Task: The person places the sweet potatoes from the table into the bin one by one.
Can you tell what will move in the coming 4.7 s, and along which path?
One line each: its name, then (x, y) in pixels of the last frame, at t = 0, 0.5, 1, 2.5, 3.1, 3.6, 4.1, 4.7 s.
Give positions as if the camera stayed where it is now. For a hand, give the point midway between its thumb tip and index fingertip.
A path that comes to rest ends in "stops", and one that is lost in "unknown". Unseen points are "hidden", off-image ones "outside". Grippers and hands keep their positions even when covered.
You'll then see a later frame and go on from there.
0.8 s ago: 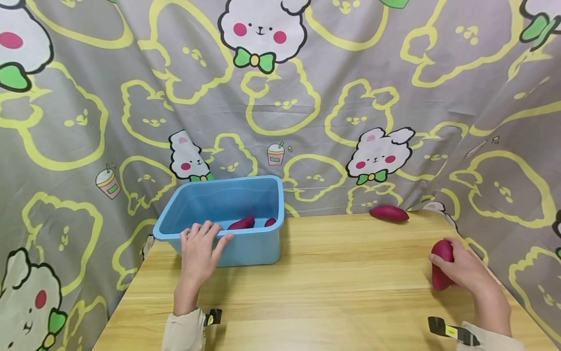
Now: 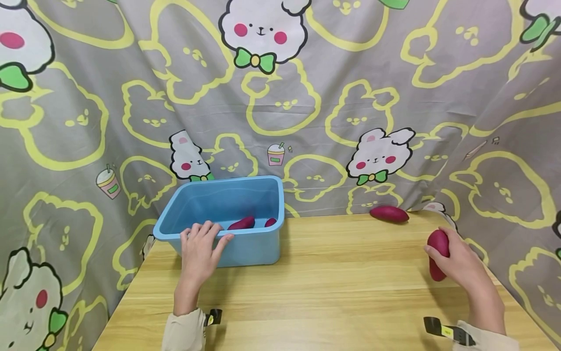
plump purple sweet potato: (437, 254) (431, 246) (425, 241) (399, 225) (388, 218) (378, 213) (367, 209) (351, 204)
right hand: (438, 238) (430, 232) (423, 227) (397, 215) (385, 209) (373, 208) (362, 203) (347, 200)

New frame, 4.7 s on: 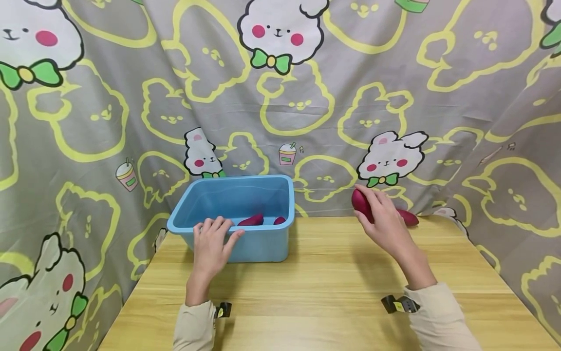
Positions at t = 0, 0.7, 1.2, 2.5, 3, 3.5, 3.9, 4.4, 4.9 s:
plump purple sweet potato: (362, 205) (341, 199) (327, 196) (295, 192) (283, 192) (273, 195) (261, 219) (248, 220) (248, 220)
right hand: (358, 200) (335, 195) (320, 192) (288, 190) (277, 191) (267, 195) (263, 198) (272, 202) (296, 199)

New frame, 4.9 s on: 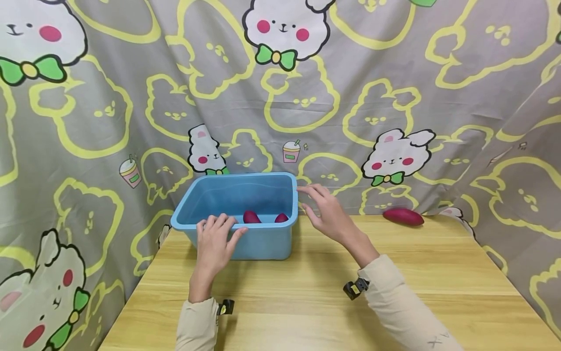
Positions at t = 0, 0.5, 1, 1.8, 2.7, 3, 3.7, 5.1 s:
right hand: (300, 198) (319, 199) (336, 199) (364, 200) (393, 206) (399, 210) (401, 216) (407, 217)

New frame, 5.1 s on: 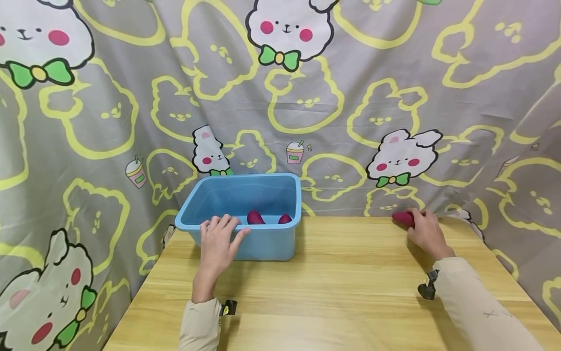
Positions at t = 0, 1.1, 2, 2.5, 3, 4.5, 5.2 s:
long purple sweet potato: (409, 220) (407, 215) (404, 210) (402, 210) (398, 207) (388, 201) (383, 199)
right hand: (412, 219) (409, 215) (408, 211) (406, 211) (402, 209) (392, 202) (388, 200)

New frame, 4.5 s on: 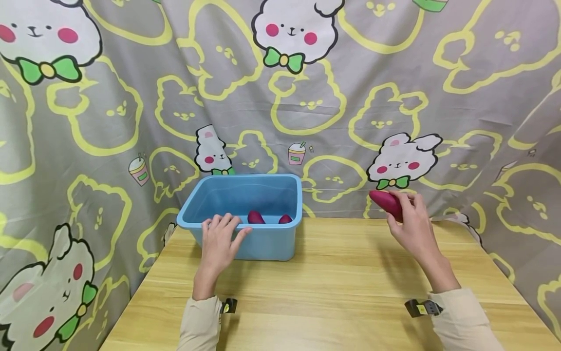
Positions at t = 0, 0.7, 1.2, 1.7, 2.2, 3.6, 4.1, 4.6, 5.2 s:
long purple sweet potato: (388, 203) (384, 200) (379, 200) (372, 201) (359, 201) (323, 200) (314, 200) (299, 198) (291, 200)
right hand: (393, 204) (388, 202) (383, 201) (375, 202) (362, 204) (325, 202) (316, 201) (303, 199) (293, 200)

